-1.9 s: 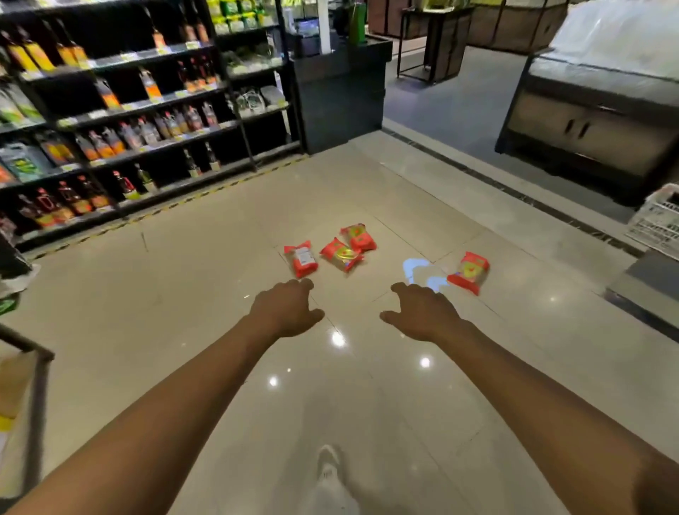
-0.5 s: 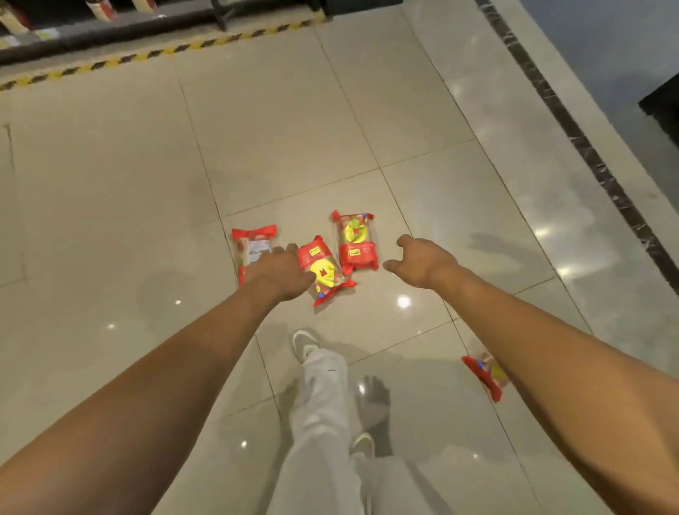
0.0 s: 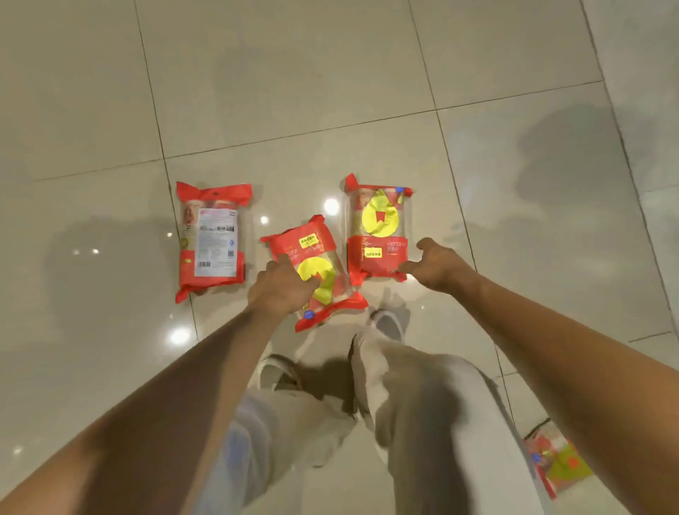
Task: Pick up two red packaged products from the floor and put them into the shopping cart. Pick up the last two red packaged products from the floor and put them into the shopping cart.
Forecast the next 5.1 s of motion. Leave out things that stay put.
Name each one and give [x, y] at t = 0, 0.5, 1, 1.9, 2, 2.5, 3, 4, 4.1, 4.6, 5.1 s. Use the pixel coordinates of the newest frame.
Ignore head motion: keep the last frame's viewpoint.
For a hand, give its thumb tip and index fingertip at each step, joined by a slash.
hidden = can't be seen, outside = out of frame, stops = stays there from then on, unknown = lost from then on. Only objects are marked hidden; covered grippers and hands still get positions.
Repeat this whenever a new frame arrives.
red and gold pack of paper cups: [313, 272] [315, 275] [120, 314] hidden hidden hidden hidden hidden hidden outside outside
red and gold pack of paper cups: [378, 230] [378, 233] [322, 172] hidden hidden hidden hidden hidden hidden hidden hidden
left hand: [323, 277]/[287, 262] [320, 269]/[298, 275] [33, 329]/[23, 329] unknown
right hand: [398, 266]/[419, 251] [374, 247]/[394, 240] [322, 188]/[384, 142] unknown

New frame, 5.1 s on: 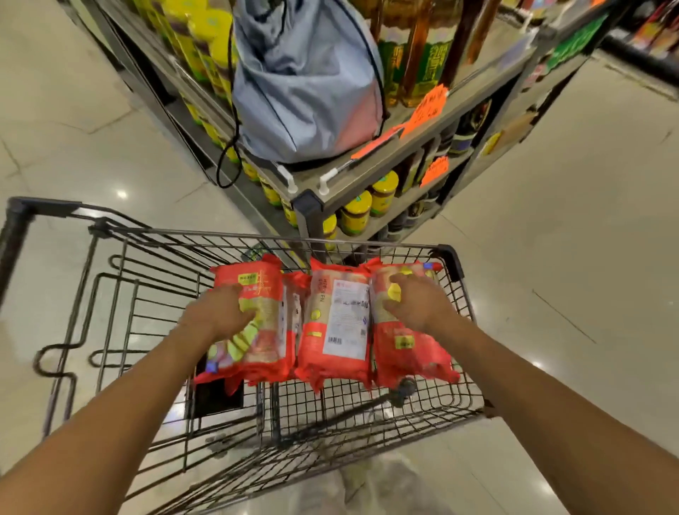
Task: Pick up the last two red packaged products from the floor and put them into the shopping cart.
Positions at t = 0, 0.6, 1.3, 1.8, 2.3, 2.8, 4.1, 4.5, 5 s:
left hand: [258, 312]/[242, 295] [667, 383]/[645, 314] outside outside outside outside outside outside outside
right hand: [386, 301]/[392, 281] outside unknown

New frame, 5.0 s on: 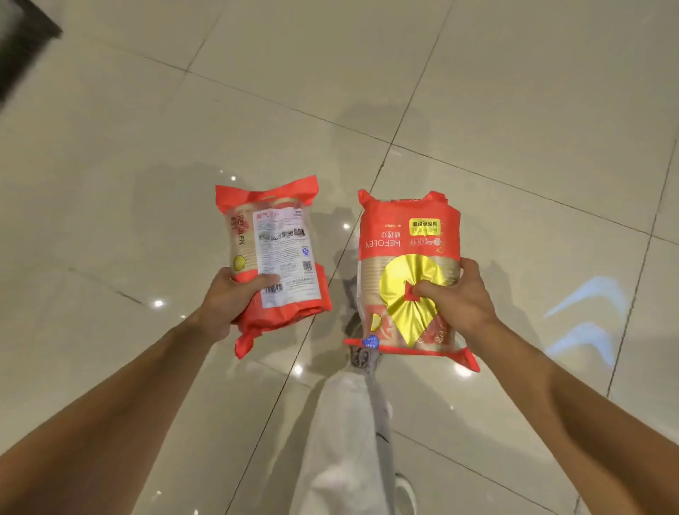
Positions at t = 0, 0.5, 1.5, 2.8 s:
red and gold pack of paper cups: [410, 276] hidden hidden outside
red pack of paper cups with white label: [276, 260] hidden hidden outside

